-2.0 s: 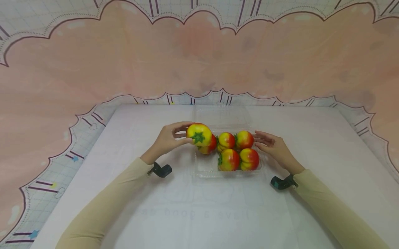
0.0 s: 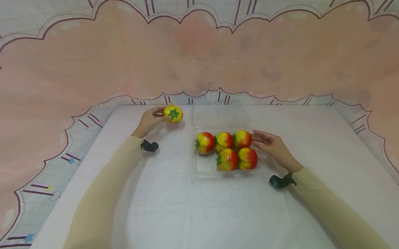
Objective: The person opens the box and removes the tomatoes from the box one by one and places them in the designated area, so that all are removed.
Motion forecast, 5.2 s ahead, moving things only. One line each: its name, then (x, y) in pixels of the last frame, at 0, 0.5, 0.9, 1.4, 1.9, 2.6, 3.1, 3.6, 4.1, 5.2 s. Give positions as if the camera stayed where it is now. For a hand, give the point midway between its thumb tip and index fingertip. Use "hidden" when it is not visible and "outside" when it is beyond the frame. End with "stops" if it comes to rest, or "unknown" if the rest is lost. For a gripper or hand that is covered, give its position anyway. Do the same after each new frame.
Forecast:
left hand: (162, 113) (163, 116) (164, 115) (164, 116) (162, 115) (161, 116) (160, 115) (157, 114) (153, 112) (173, 118)

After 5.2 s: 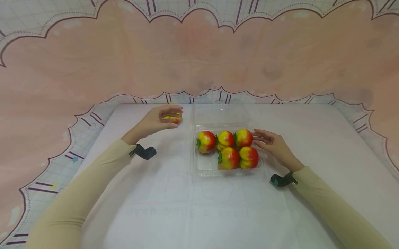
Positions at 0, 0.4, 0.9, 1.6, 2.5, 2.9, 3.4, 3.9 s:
red and yellow tomato: (206, 142) (206, 142) (206, 142) (206, 142) (206, 143) (206, 146) (207, 149) (209, 154)
left hand: (174, 118) (188, 124) (199, 131) (202, 134) (201, 139) (201, 140) (199, 140) (202, 145)

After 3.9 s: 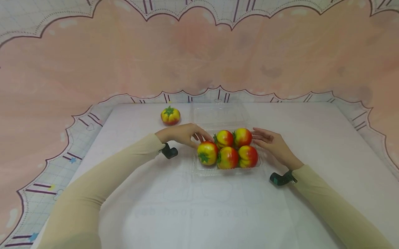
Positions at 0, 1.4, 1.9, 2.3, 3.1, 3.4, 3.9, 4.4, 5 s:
left hand: (200, 145) (202, 151) (201, 153) (201, 154) (202, 155) (202, 155) (203, 157) (202, 155) (200, 152)

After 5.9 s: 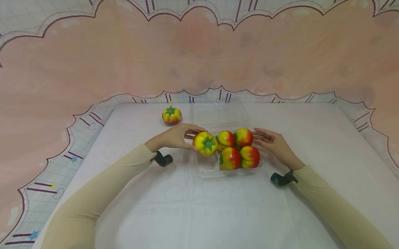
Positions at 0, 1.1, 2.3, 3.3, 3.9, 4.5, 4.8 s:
red and yellow tomato: (206, 144) (191, 126) (164, 110) (152, 107) (150, 111) (150, 113) (151, 115)
left hand: (196, 141) (180, 125) (154, 109) (142, 107) (139, 110) (140, 113) (140, 114)

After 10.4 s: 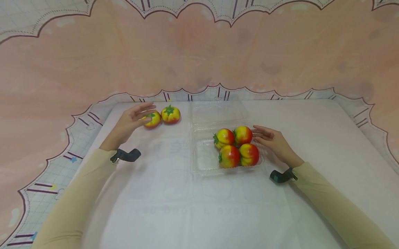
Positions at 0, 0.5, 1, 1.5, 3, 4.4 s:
left hand: (148, 112) (165, 117) (182, 120) (197, 127) (224, 149) (222, 153)

